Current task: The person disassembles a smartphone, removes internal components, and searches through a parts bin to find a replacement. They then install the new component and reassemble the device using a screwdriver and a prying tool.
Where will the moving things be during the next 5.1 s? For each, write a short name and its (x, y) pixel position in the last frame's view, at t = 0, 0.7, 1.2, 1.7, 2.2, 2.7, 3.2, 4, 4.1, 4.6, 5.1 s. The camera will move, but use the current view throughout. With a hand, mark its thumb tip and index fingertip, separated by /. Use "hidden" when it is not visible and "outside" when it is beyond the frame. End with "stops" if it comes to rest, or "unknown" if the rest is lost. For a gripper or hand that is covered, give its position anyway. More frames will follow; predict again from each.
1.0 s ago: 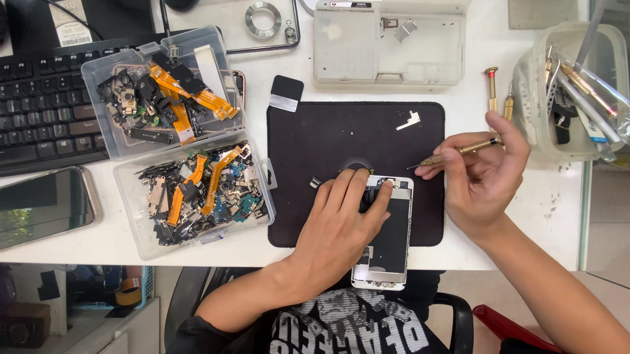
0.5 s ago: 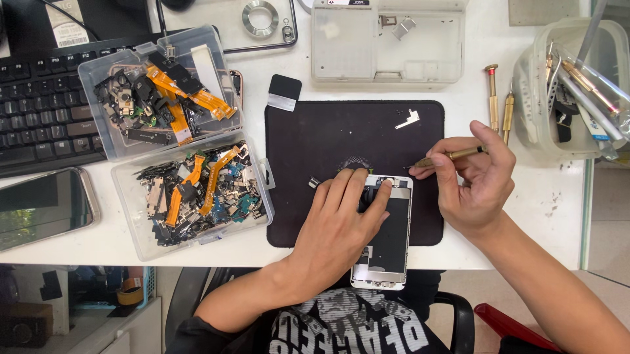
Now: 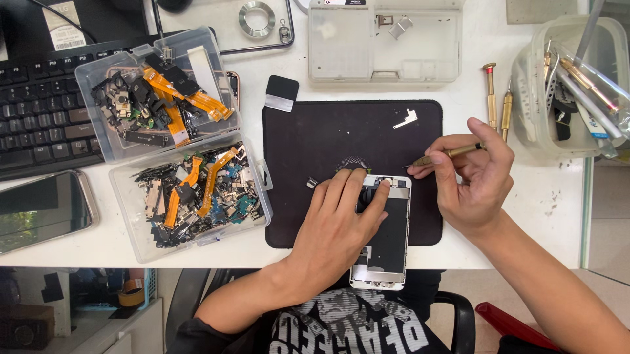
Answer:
gold precision screwdriver: (449, 154) (433, 183) (435, 182) (454, 144) (425, 168) (421, 169) (420, 170) (420, 171) (420, 171) (430, 189) (428, 186)
right hand: (435, 153)/(469, 123) (421, 186)/(451, 161) (428, 180)/(461, 152) (450, 136)/(480, 103) (433, 158)/(445, 117) (427, 159)/(436, 119) (424, 161)/(435, 122) (421, 162)/(433, 123) (423, 164)/(435, 124) (424, 187)/(450, 168) (421, 184)/(445, 164)

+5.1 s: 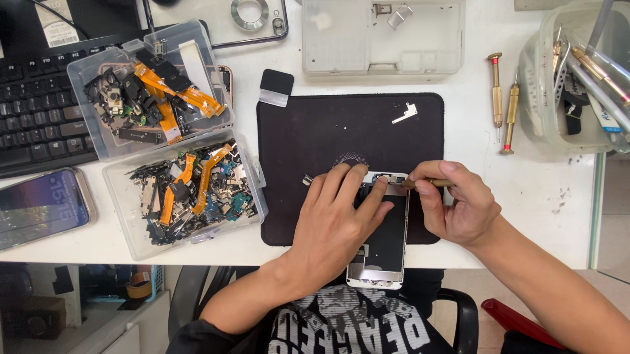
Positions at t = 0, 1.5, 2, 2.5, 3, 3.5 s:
gold precision screwdriver: (427, 183) (415, 183) (426, 178) (422, 180) (462, 154) (441, 125)
left hand: (387, 209)/(382, 179) (387, 213)/(379, 182) (390, 217)/(380, 183) (388, 217)/(376, 186) (395, 224)/(382, 192) (388, 218)/(383, 185)
right hand: (421, 181)/(445, 161) (405, 183)/(419, 166) (417, 176)/(432, 159) (428, 180)/(429, 162) (452, 163)/(455, 154) (433, 130)/(470, 88)

